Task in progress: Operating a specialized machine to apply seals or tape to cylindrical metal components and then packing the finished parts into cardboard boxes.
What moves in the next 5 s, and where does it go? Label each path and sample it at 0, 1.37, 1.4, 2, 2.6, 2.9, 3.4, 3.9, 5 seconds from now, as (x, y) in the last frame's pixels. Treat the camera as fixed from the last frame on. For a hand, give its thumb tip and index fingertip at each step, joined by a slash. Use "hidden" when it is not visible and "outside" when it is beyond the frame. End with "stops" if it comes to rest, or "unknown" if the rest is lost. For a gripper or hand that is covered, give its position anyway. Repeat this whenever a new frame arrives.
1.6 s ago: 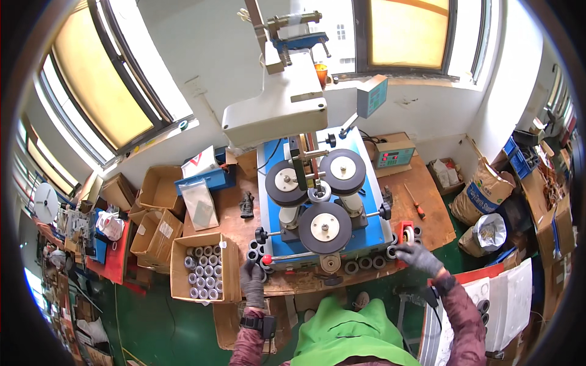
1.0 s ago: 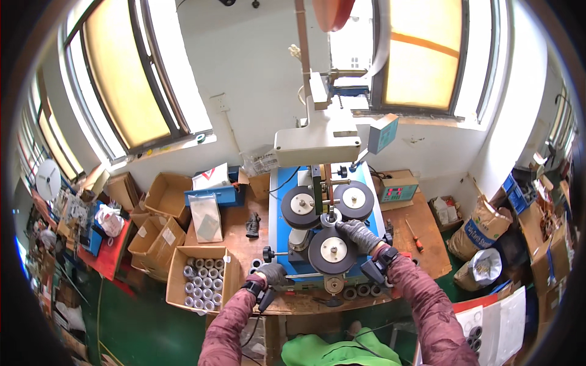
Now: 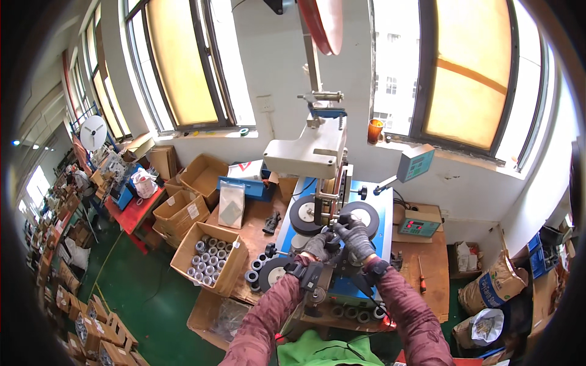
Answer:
silver film-wrapped metal ring: (330, 237) (282, 328) (276, 322) hidden hidden hidden (269, 294) stops
dark grey metal ring: hidden hidden hidden hidden outside (425, 340) (328, 264) (332, 236) (332, 235)
left hand: (331, 235)/(334, 234) (289, 333)/(292, 330) (281, 326)/(283, 323) (274, 296)/(275, 297) (260, 310)/(261, 311) (251, 326)/(251, 327) (217, 330)/(218, 330) (245, 258)/(254, 256) (249, 279)/(255, 278)
right hand: (335, 225)/(337, 224) (378, 349)/(375, 353) (381, 354)/(378, 358) outside outside (406, 346)/(427, 336) (328, 274)/(333, 257) (329, 249)/(340, 226) (343, 248)/(339, 227)

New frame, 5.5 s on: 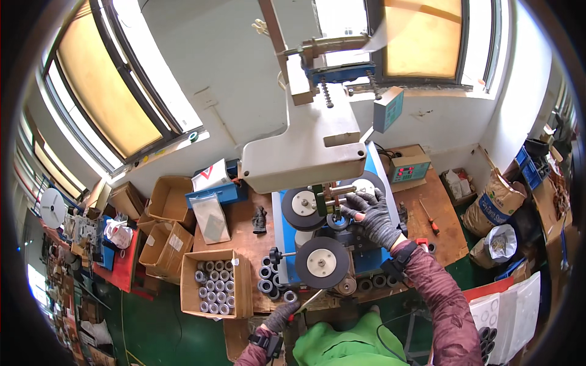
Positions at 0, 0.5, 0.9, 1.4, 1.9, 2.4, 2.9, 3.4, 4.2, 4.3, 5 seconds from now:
black roller on swing arm with red-knob lever: (321, 263) (342, 253) stops
clear wrapping film strip: hidden hidden hidden hidden hidden hidden (328, 235) (327, 216) (324, 213) (323, 215) (313, 223)
left hand: (298, 306)/(301, 308) (292, 278)/(294, 274) (290, 266)/(289, 265) (290, 264)/(288, 262) (279, 276)/(270, 265) (288, 282)/(285, 272) (351, 288)/(350, 279) (335, 241)/(335, 234) (335, 225)/(333, 218) (332, 227)/(330, 219) (393, 289)/(389, 280)
right hand: (354, 223)/(342, 209) (352, 223)/(342, 207) (408, 236)/(407, 224) (413, 248)/(412, 240) (344, 129)/(345, 104) (348, 182)/(351, 177) (349, 291)/(350, 282) (371, 285)/(371, 280) (339, 204)/(338, 201) (335, 206)/(334, 203) (344, 202)/(340, 196)

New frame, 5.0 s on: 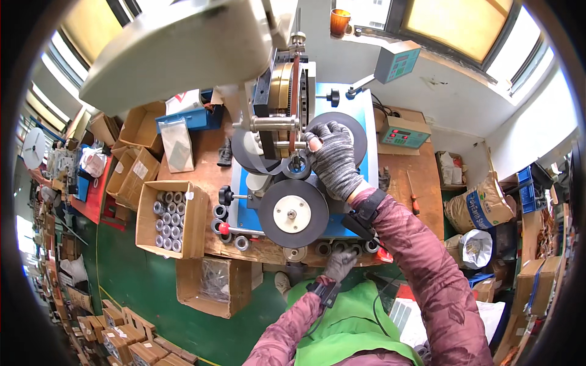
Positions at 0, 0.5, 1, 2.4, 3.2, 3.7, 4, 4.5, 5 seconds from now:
clear wrapping film strip: (267, 165) (305, 143) (299, 148) (265, 145) (270, 140) (266, 140) (267, 137) hidden hidden
left hand: (352, 261)/(351, 249) (313, 272)/(311, 265) (279, 285)/(283, 288) (239, 308)/(243, 309) (251, 312)/(249, 311) (252, 310)/(250, 310) (254, 311)/(251, 308) (282, 305)/(283, 296) (255, 269)/(254, 264)
right hand: (312, 147)/(308, 138) (323, 144)/(319, 136) (322, 147)/(321, 138) (301, 150)/(301, 144) (307, 147)/(308, 142) (304, 149)/(306, 141) (305, 147)/(307, 142) (323, 268)/(319, 259) (324, 286)/(320, 285)

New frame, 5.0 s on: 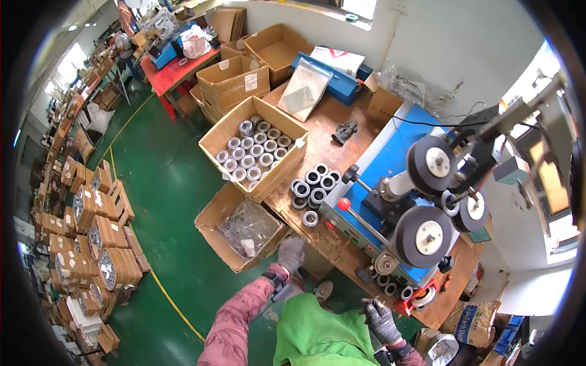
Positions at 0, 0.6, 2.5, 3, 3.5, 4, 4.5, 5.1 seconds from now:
silver film-wrapped metal ring: (310, 219) (312, 241) (252, 251) hidden hidden hidden (310, 254) (305, 255)
left hand: (303, 250)/(304, 245) (312, 240)/(313, 237) (259, 256)/(263, 243) (304, 263)/(305, 246) (312, 247)/(313, 229) (319, 257)/(315, 234) (308, 255)/(304, 230) (310, 257)/(305, 235)
right hand: (369, 306)/(363, 303) (347, 291)/(347, 288) (261, 252)/(258, 244) (307, 253)/(304, 244) (357, 260)/(353, 255) (356, 254)/(351, 251) (337, 247)/(330, 239) (324, 249)/(318, 242)

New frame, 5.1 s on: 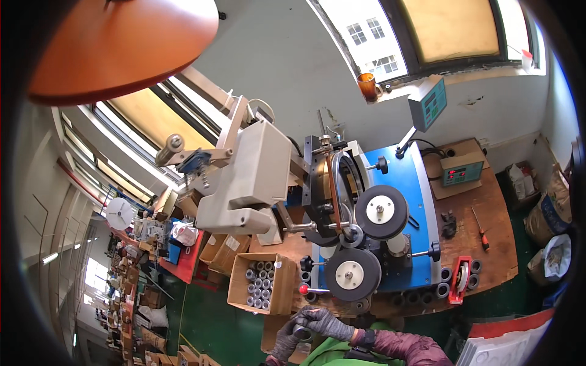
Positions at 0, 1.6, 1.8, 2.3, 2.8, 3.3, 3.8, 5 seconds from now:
silver film-wrapped metal ring: (301, 331) (241, 357) (237, 351) (246, 355) (253, 358) outside outside (349, 338)
small dark snips: hidden (214, 349) (212, 347) (254, 324) (236, 358) (308, 336) (371, 301) (371, 301)
left hand: (304, 331)/(301, 319) (238, 360)/(241, 349) (234, 360)/(236, 353) (243, 353)/(247, 351) (252, 359)/(254, 356) outside/(257, 364) (270, 365)/(273, 364) (346, 339)/(350, 335)
right hand: (299, 323)/(296, 321) (243, 344)/(244, 347) (238, 342)/(240, 344) (270, 313)/(277, 315) (258, 355)/(260, 360) (332, 325)/(333, 324) (397, 312)/(401, 309) (457, 287)/(463, 287)

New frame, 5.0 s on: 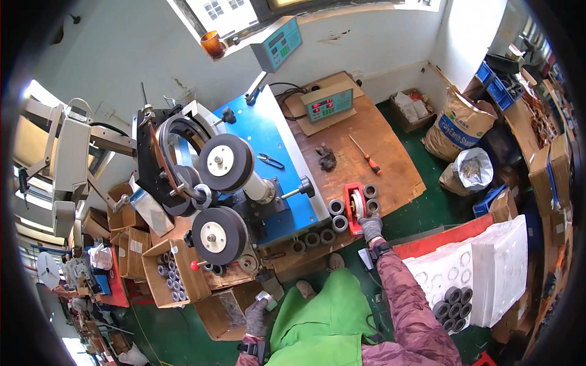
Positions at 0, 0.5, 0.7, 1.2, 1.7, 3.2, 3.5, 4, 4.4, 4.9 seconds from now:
silver film-wrapped metal ring: (266, 300) (264, 300) (260, 303) (260, 303) (265, 304) (274, 298) (287, 290) (293, 270) (300, 258) (301, 270)
left hand: (263, 302)/(266, 297) (262, 301)/(265, 296) (258, 304)/(260, 298) (259, 303)/(260, 299) (264, 304)/(266, 299) (271, 308)/(273, 292) (285, 318)/(277, 286) (284, 290)/(278, 283) (283, 301)/(277, 281) (305, 281)/(297, 266)
right hand: (358, 217)/(365, 215) (360, 243)/(358, 243) (358, 231)/(357, 244) (358, 218)/(359, 227) (357, 231)/(355, 234) (284, 294)/(282, 272) (277, 290)/(276, 270) (296, 266)/(298, 253) (299, 263)/(299, 251) (313, 267)/(307, 252)

